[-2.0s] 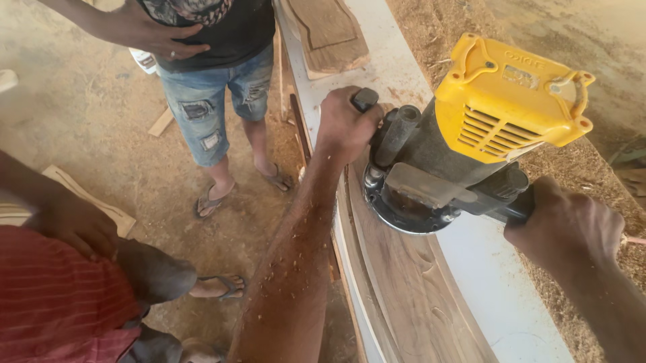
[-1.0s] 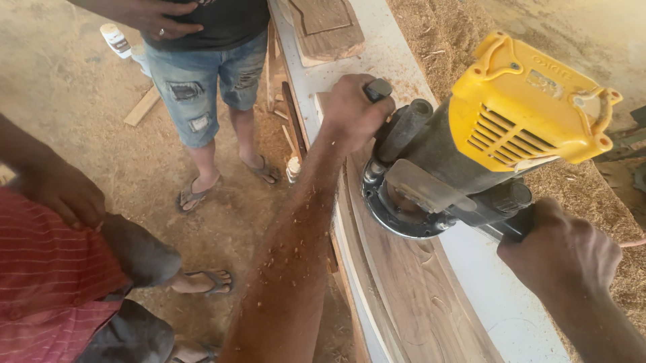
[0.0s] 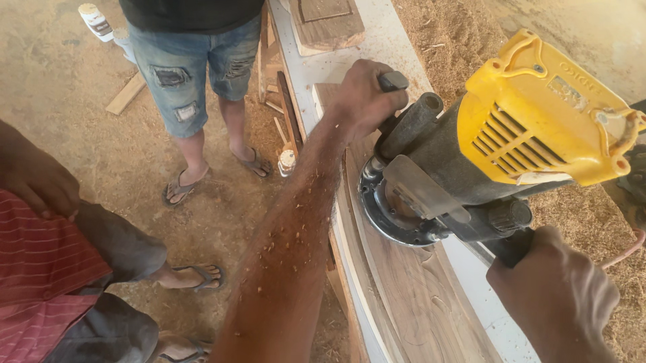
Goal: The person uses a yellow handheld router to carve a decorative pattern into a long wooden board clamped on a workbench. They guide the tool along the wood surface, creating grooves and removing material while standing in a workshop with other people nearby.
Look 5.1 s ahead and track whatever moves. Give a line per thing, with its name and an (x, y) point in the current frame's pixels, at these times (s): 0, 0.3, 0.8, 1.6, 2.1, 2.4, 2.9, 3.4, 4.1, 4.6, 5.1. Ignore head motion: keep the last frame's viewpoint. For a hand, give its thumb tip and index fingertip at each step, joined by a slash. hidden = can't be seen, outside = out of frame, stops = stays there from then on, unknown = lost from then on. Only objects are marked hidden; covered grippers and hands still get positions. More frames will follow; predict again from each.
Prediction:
yellow and black handheld router: (482, 151) (474, 157) (478, 145) (465, 147) (481, 131) (479, 122) (454, 119) (432, 129) (452, 124) (459, 125) (460, 132)
left hand: (399, 100)/(393, 102) (405, 100)/(400, 87) (390, 104)/(382, 104) (386, 106)/(379, 108) (389, 91)/(380, 89) (388, 80)/(380, 73) (366, 84)/(358, 78) (356, 88)/(345, 84) (363, 86)/(350, 85) (372, 85)/(357, 86) (377, 87)/(362, 92)
right hand: (507, 260)/(533, 263) (494, 269)/(522, 273) (514, 231)/(535, 236) (508, 216)/(525, 224) (520, 202)/(539, 205) (524, 192)/(539, 194) (502, 185)/(516, 183) (489, 180)/(497, 174) (497, 189)/(513, 182) (506, 193)/(526, 196) (511, 203)/(526, 210)

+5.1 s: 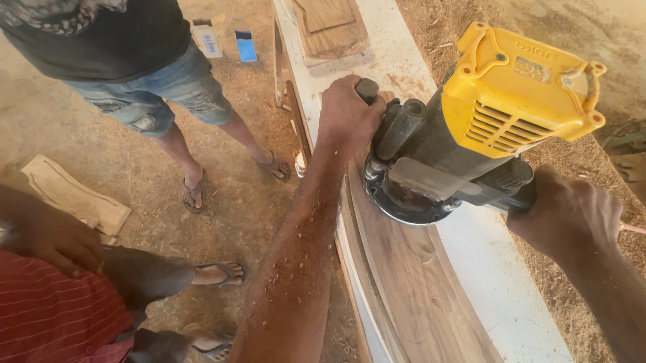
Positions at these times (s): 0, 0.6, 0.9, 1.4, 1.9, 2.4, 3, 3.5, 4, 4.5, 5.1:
yellow and black handheld router: (468, 131) (466, 141) (466, 145) (464, 150) (460, 153) (456, 160) (479, 160) (474, 167) (465, 152) (460, 137) (456, 130)
left hand: (383, 94)/(370, 99) (377, 105)/(368, 109) (376, 113)/(367, 114) (375, 114)/(365, 117) (374, 118)/(364, 121) (373, 121)/(362, 122) (382, 127)/(369, 123) (379, 132)/(368, 134) (375, 121)/(367, 122) (369, 112)/(360, 114) (363, 106)/(351, 109)
right hand: (526, 198)/(542, 204) (519, 211)/(541, 216) (521, 213)/(540, 221) (518, 218)/(540, 229) (513, 220)/(538, 234) (514, 223)/(535, 236) (533, 219)/(550, 223) (527, 228)/(547, 230) (521, 225)/(540, 222) (518, 210)/(541, 216) (516, 204)/(533, 199)

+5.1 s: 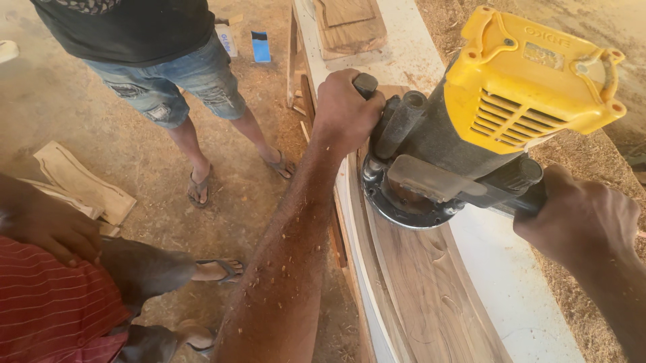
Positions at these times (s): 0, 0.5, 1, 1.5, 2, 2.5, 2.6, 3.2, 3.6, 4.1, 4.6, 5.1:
yellow and black handheld router: (474, 125) (461, 126) (459, 136) (462, 154) (459, 108) (473, 133) (472, 118) (465, 86) (459, 80) (458, 77) (457, 72) (465, 74)
left hand: (377, 94)/(365, 98) (370, 95)/(358, 100) (371, 97)/(360, 101) (374, 109)/(366, 112) (375, 68)/(368, 70) (385, 91)/(378, 92) (386, 76)/(379, 80) (385, 46)/(377, 48) (379, 40)/(372, 45) (375, 41)/(367, 44) (371, 37)/(360, 39) (376, 38)/(367, 43)
right hand: (535, 207)/(553, 202) (520, 208)/(539, 198) (521, 212)/(537, 205) (527, 221)/(538, 219) (514, 179)/(529, 179) (525, 206)/(546, 206) (526, 183)/(544, 190) (516, 157)/(534, 160) (508, 154)/(525, 151) (511, 135)/(525, 139) (506, 134)/(524, 127) (520, 137)/(534, 138)

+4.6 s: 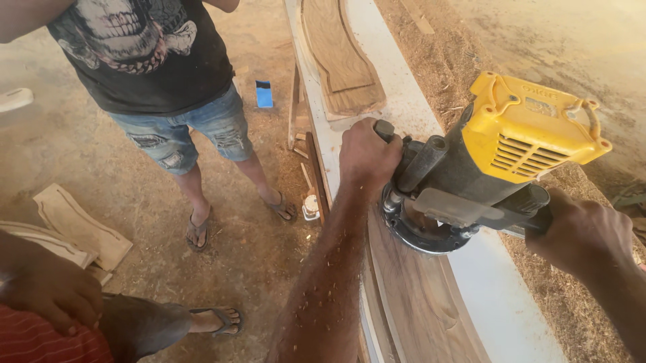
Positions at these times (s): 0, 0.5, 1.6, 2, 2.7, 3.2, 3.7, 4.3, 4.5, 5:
yellow and black handheld router: (482, 167) (491, 170) (494, 168) (499, 169) (494, 173) (486, 174) (478, 177) (489, 163) (487, 161) (477, 163)
left hand: (397, 137)/(384, 135) (401, 137)/(390, 138) (401, 133)/(384, 127) (407, 132)/(394, 130) (408, 133)/(398, 134) (403, 136)/(397, 135) (393, 140)/(381, 138) (401, 132)/(388, 132) (400, 130)/(388, 129) (391, 133)/(381, 132)
right hand: (534, 224)/(551, 218) (550, 231)/(565, 233) (546, 236)/(559, 218) (551, 238)/(562, 230) (543, 253)/(561, 250) (533, 266)/(552, 264) (534, 239)/(550, 244) (540, 229)/(554, 223) (538, 220)/(549, 219) (528, 222)/(543, 212)

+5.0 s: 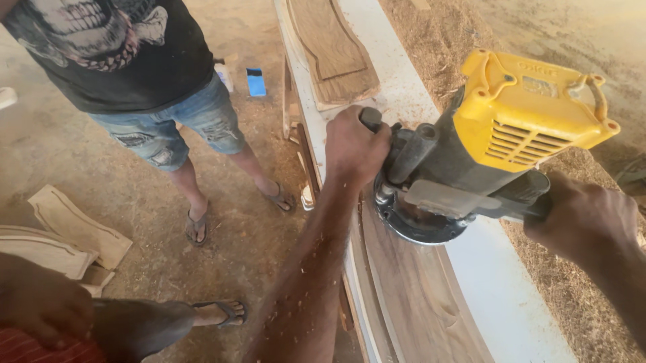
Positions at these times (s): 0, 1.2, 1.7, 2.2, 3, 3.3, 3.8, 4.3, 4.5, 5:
yellow and black handheld router: (478, 151) (468, 149) (474, 144) (486, 149) (496, 145) (499, 145) (496, 145) (489, 147) stops
left hand: (384, 124)/(374, 123) (376, 123)/(367, 123) (386, 116)/(375, 113) (398, 121)/(392, 122) (404, 116)/(394, 112) (403, 120)/(395, 117) (399, 119)/(390, 122) (391, 122)/(383, 119) (391, 120)/(377, 106) (385, 122)/(376, 119)
right hand: (533, 210)/(549, 200) (525, 205)/(540, 197) (536, 202)/(552, 205) (546, 221)/(564, 221) (552, 228)/(566, 223) (555, 217)/(568, 216) (549, 215)/(562, 208) (541, 215)/(546, 199) (541, 207)/(548, 201) (534, 205)/(541, 185)

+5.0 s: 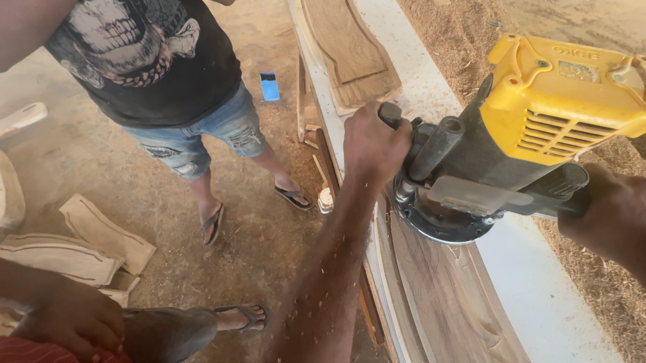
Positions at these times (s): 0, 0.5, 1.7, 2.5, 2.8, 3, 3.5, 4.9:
yellow and black handheld router: (509, 145) (503, 146) (499, 146) (497, 155) (499, 145) (495, 136) (492, 119) (493, 127)
left hand: (403, 121)/(393, 118) (396, 126)/(385, 124) (379, 137)/(370, 136) (375, 160)/(373, 169) (386, 138)/(375, 140) (392, 114)/(379, 113) (397, 97)/(391, 98) (402, 97)/(392, 89)
right hand: (562, 205)/(569, 184) (557, 199)/(559, 176) (547, 172)/(543, 157) (538, 176)/(537, 162) (544, 165)/(547, 152) (557, 167)/(564, 155) (558, 185)/(571, 172) (557, 191)/(571, 179)

